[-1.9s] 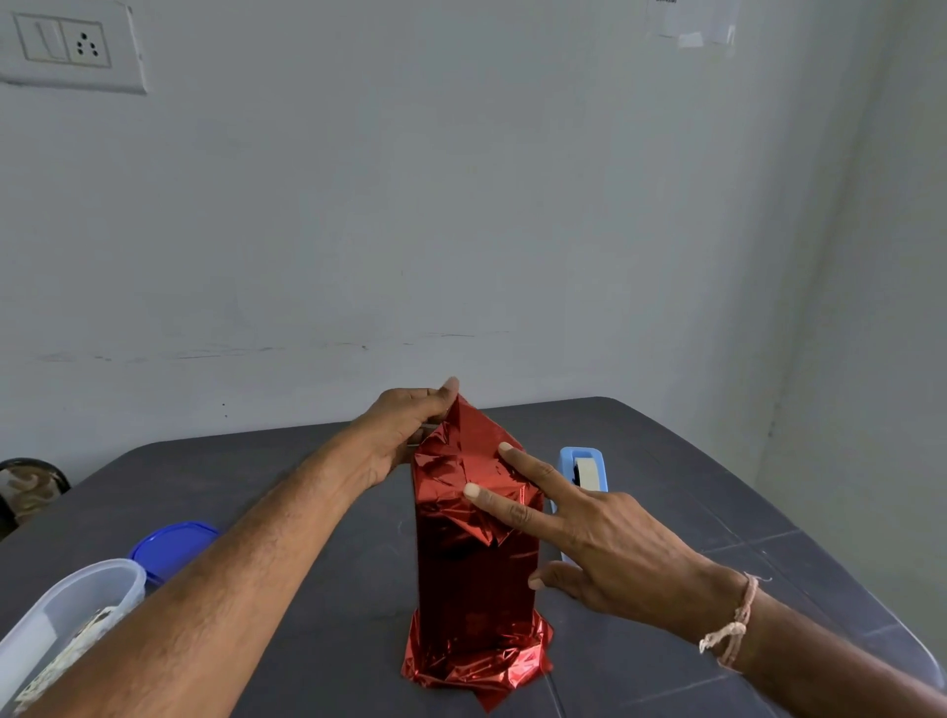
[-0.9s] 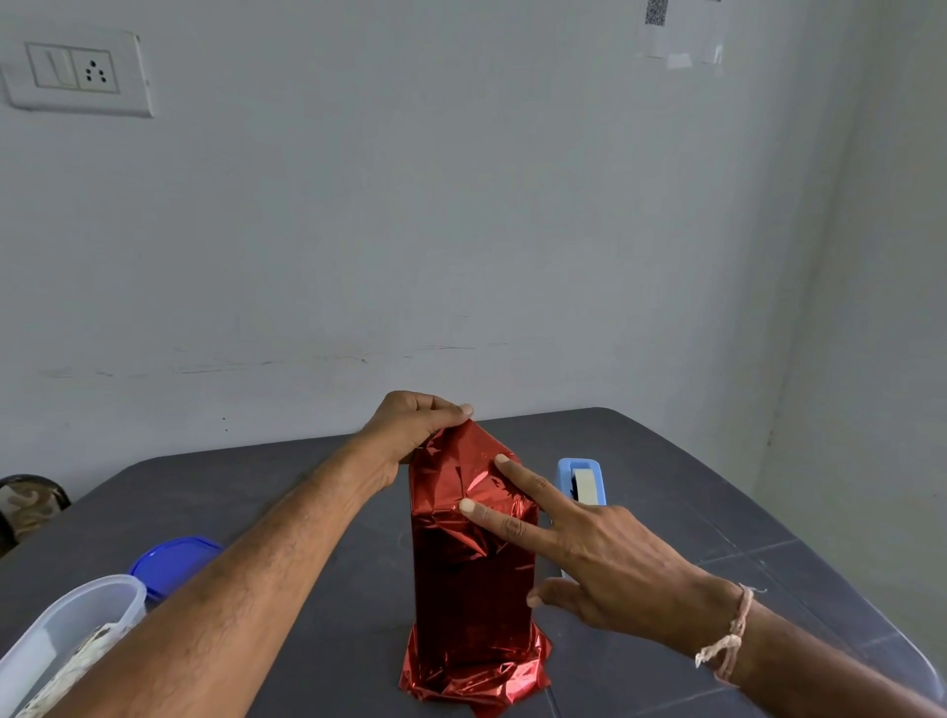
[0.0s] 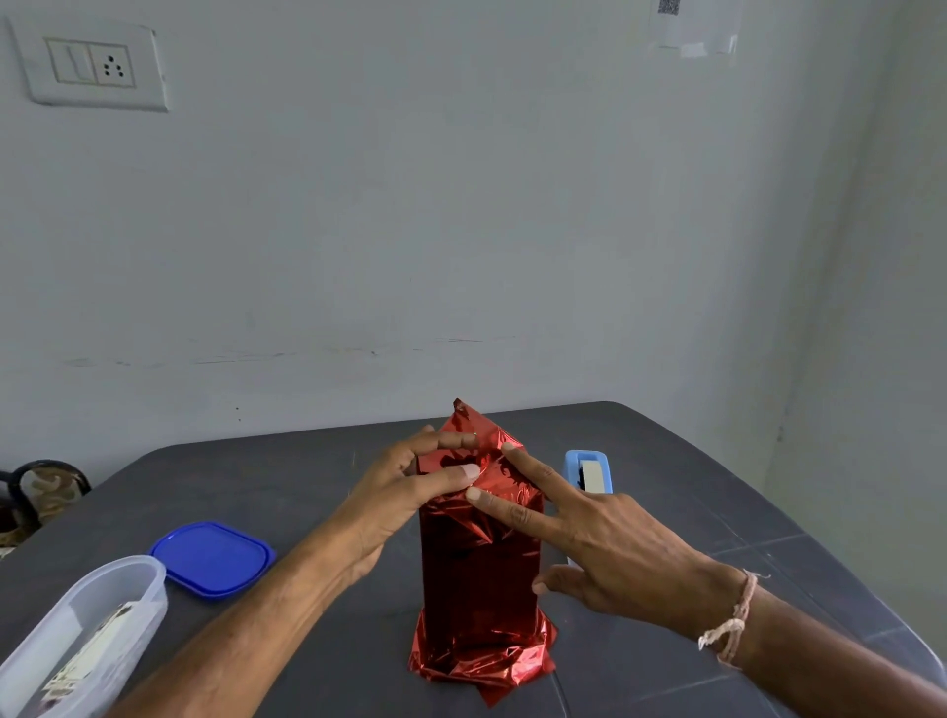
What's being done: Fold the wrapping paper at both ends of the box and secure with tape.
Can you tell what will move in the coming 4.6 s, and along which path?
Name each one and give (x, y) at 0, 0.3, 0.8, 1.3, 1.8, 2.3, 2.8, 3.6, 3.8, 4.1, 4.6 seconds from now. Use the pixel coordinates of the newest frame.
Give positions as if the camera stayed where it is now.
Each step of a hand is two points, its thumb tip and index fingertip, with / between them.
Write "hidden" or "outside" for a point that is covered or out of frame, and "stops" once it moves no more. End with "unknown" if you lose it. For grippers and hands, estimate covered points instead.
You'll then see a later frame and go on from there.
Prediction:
left hand: (489, 467)/(483, 436) (499, 464)/(471, 414) (484, 466)/(489, 453) (480, 474)/(487, 446) stops
right hand: (523, 585)/(473, 490) (523, 586)/(473, 490) (526, 589)/(473, 492) (522, 589)/(475, 493) (524, 583)/(472, 505) (604, 489)/(614, 484) (592, 519)/(607, 527) (600, 538)/(606, 546) (599, 546)/(598, 558) (600, 552)/(598, 568) (598, 556)/(596, 567)

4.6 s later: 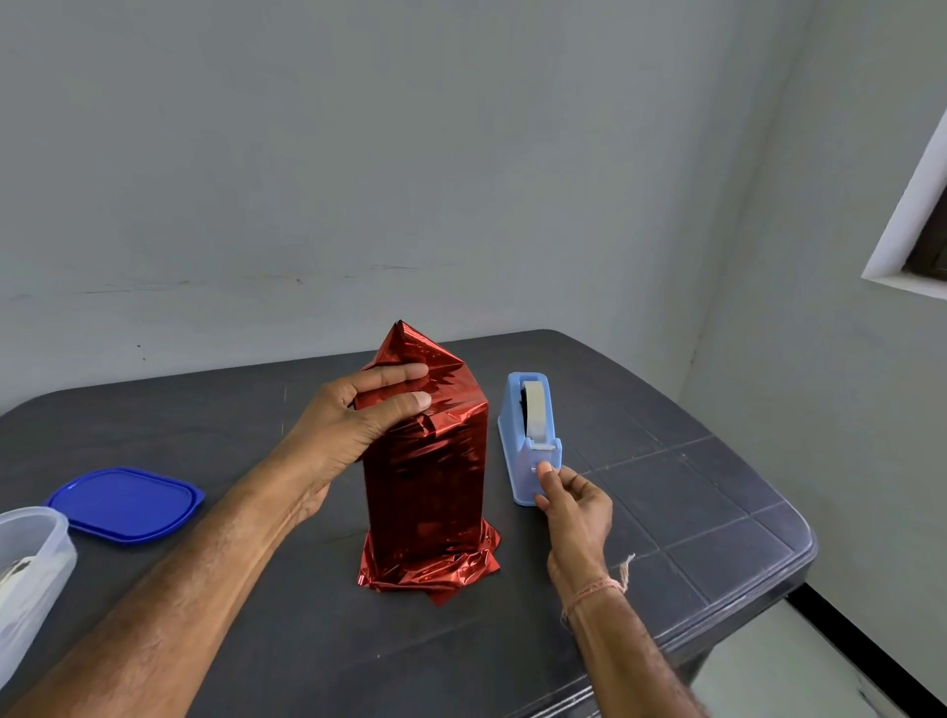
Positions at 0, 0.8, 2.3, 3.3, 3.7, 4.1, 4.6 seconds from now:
piece of clear tape: (543, 462) (444, 358) (408, 388) (418, 388) hidden hidden hidden
left hand: (428, 394)/(427, 363) (430, 393)/(425, 359) (429, 396)/(423, 356) (431, 400)/(423, 358) (416, 349)/(416, 329) (422, 426)/(405, 388) (413, 380)/(410, 382)
right hand: (539, 466)/(537, 477) (456, 362)/(465, 369) (415, 382)/(426, 352) (420, 366)/(433, 329) (476, 375)/(464, 367) (472, 406)/(467, 362) (475, 396)/(506, 337)

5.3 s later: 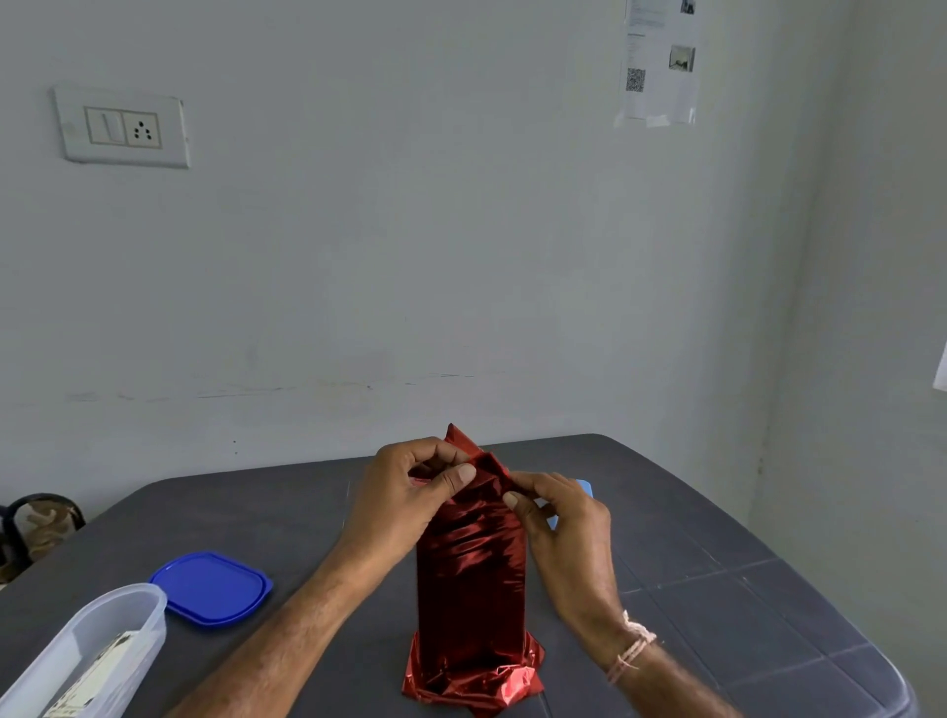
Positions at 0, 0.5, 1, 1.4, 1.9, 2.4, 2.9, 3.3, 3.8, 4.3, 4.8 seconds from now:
left hand: (474, 469)/(474, 468) (469, 460)/(463, 453) (468, 464)/(463, 458) (465, 462)/(462, 455) (477, 444)/(479, 450) (475, 453)/(472, 454) (469, 461)/(465, 463) (471, 469)/(463, 465) (477, 472)/(448, 464) (473, 476)/(458, 483) (468, 479)/(455, 482)
right hand: (508, 500)/(504, 476) (497, 480)/(496, 496) (492, 473)/(488, 487) (491, 468)/(495, 483) (492, 469)/(495, 485) (492, 466)/(494, 482) (502, 467)/(500, 475) (497, 479)/(498, 475) (501, 482)/(500, 477) (501, 478)/(497, 471) (579, 495)/(577, 499)

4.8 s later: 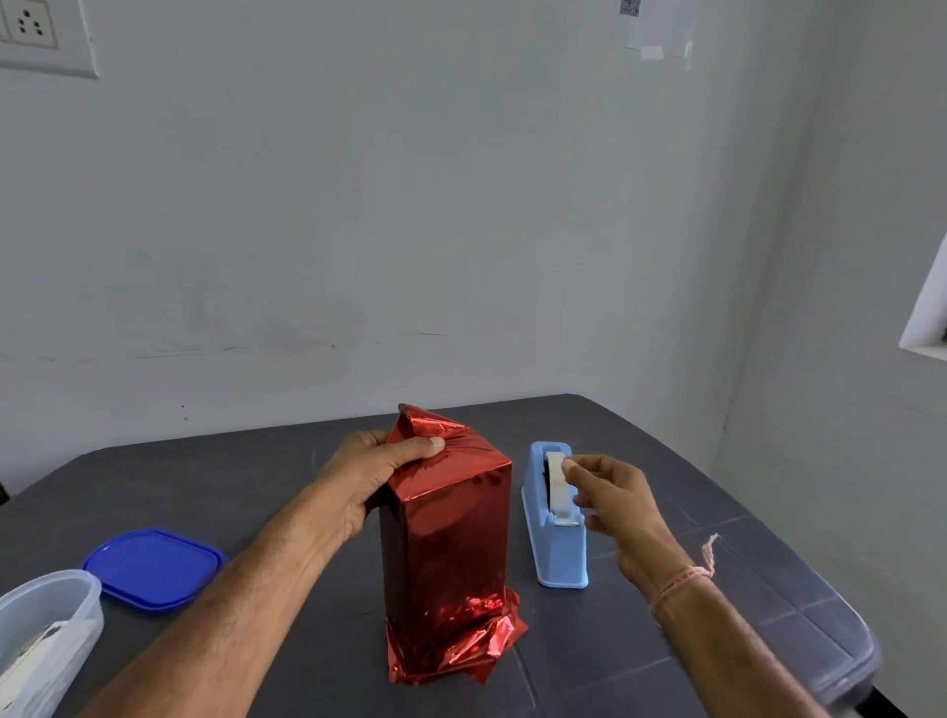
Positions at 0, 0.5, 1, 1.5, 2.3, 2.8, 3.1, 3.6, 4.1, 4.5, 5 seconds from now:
piece of clear tape: hidden hidden hidden hidden hidden (568, 553) (591, 539) (467, 435) (457, 443) (455, 450) (453, 452)
right hand: (564, 463)/(562, 467) (564, 501)/(576, 518) (561, 507)/(571, 517) (568, 519)/(576, 528) (566, 537)/(566, 555) (567, 557)/(571, 569) (588, 538)/(582, 545) (464, 432)/(469, 448) (453, 442)/(467, 452) (450, 445)/(470, 449) (445, 448)/(471, 431)

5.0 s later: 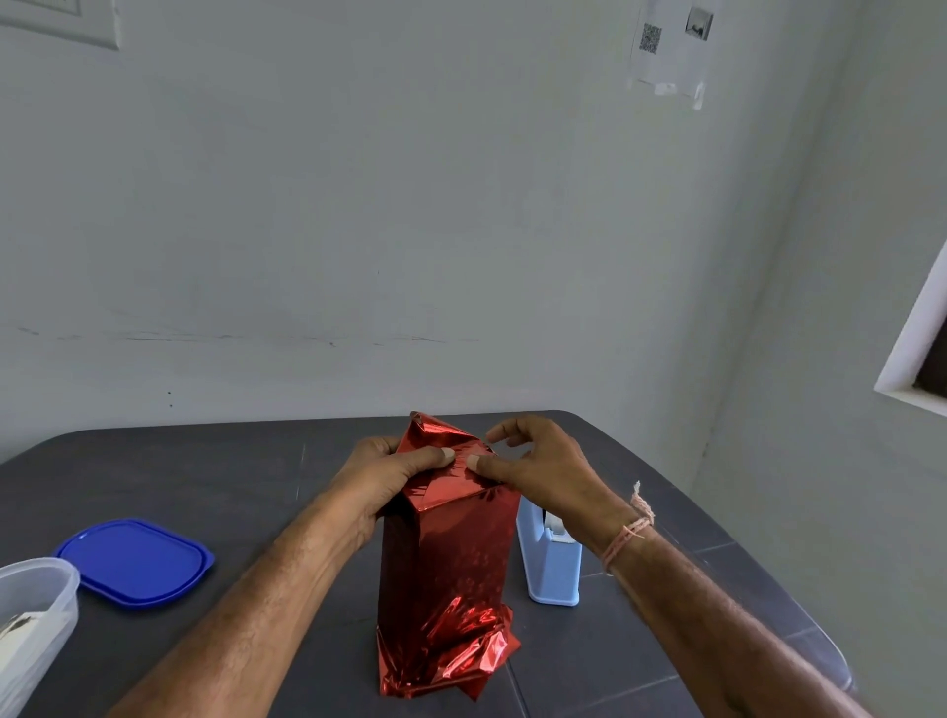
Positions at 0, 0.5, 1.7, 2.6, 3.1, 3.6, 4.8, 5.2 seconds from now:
piece of clear tape: hidden hidden hidden hidden hidden (558, 548) (443, 464) (439, 465)
right hand: (459, 456)/(482, 440) (476, 445)/(491, 440) (555, 522)/(558, 538) (555, 532)/(565, 544) (557, 545)/(557, 560) (553, 553)/(550, 569) (451, 475)/(447, 477) (437, 480)/(435, 482)

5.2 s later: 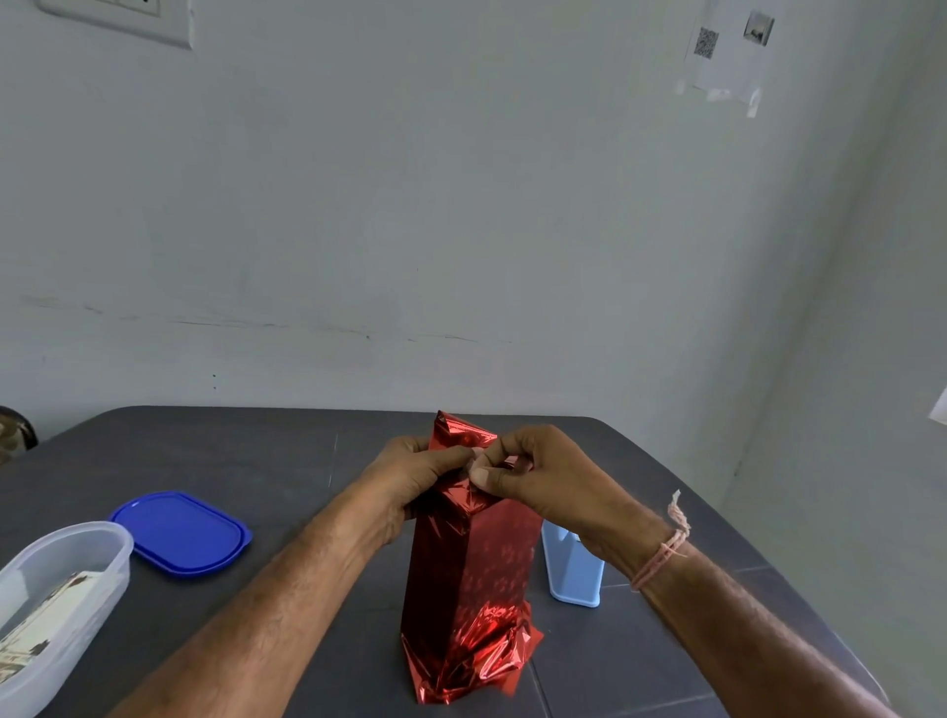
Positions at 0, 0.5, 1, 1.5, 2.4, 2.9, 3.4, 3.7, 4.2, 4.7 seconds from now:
box wrapped in red foil paper: (471, 561) (469, 561) (469, 562) (473, 564) (475, 566) (481, 552) (486, 542) (490, 538) stops
left hand: (482, 453)/(473, 462) (479, 453)/(472, 460) (485, 455)/(474, 459) (486, 455)/(480, 464) (488, 458)/(478, 465) (497, 457)/(480, 465) (500, 460)/(486, 466) (508, 455)/(498, 460) (496, 417)/(500, 449) (488, 410)/(490, 426)
right hand: (473, 475)/(471, 478) (471, 477)/(473, 478) (471, 476)/(483, 449) (456, 465)/(487, 441) (476, 458)/(492, 430) (530, 465)/(526, 456) (483, 402)/(479, 411) (470, 398)/(474, 391) (485, 388)/(481, 396) (506, 412)/(499, 410)

